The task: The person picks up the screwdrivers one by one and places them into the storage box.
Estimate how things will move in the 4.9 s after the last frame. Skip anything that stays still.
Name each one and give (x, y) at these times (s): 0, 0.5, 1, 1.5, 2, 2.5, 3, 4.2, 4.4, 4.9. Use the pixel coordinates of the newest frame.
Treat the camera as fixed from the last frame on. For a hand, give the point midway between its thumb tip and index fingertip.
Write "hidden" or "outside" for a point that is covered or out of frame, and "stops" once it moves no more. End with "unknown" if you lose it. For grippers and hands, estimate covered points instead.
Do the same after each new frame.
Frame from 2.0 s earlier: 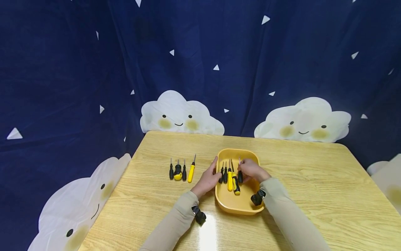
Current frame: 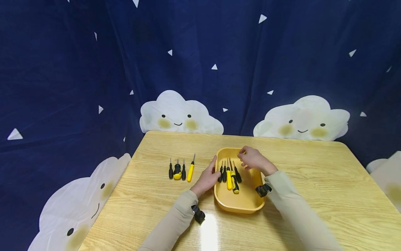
left hand: (219, 163) (219, 163) (220, 163) (220, 161) (215, 159) (200, 158) (183, 159) (174, 166) stops
right hand: (240, 155) (251, 150) (258, 162) (258, 167) stops

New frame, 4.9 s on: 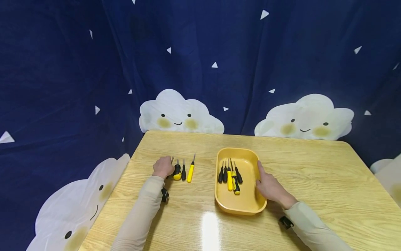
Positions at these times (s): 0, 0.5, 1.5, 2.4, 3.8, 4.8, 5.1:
small black screwdriver: (171, 169) (171, 162) (189, 163) (205, 166) (236, 163) (244, 167) (245, 170)
left hand: (174, 165) (174, 158) (194, 156) (210, 158) (243, 155) (249, 160) (250, 163)

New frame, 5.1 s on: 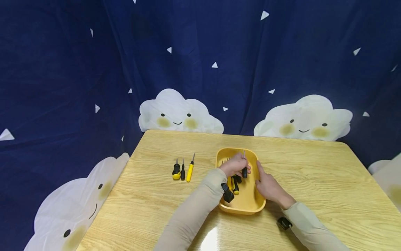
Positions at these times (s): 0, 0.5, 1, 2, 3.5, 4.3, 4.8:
small black screwdriver: (244, 169) (246, 173) (248, 174) (250, 179) stops
left hand: (249, 163) (251, 166) (251, 170) (251, 165) (228, 147) (206, 153) (197, 160)

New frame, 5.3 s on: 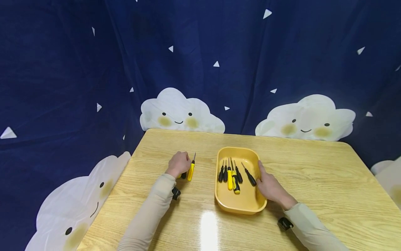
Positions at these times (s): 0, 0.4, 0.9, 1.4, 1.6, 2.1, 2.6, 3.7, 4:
stubby black and yellow screwdriver: (177, 172) (177, 172) (178, 173) (180, 171) (180, 171) (178, 169) (179, 162) (192, 162) (197, 161)
left hand: (190, 162) (184, 162) (180, 164) (182, 168) (183, 168) (180, 165) (182, 158) (197, 156) (202, 156)

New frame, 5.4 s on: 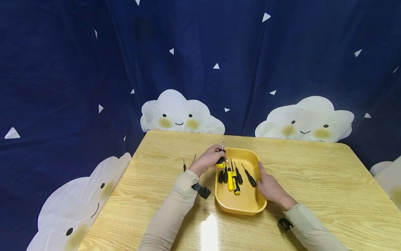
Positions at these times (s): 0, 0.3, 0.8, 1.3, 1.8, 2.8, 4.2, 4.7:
stubby black and yellow screwdriver: (221, 158) (226, 158) (234, 162) (238, 164) (240, 167) (242, 174) (248, 176) (249, 172)
left hand: (227, 154) (232, 154) (239, 157) (243, 158) (246, 161) (248, 170) (250, 171) (246, 168)

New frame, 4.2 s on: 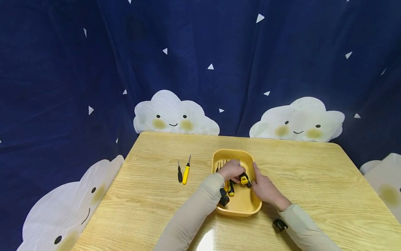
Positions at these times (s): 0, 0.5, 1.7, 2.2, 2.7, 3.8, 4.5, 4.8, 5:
left hand: (245, 171) (241, 169) (231, 152) (219, 152) (206, 154) (181, 166) (183, 167) stops

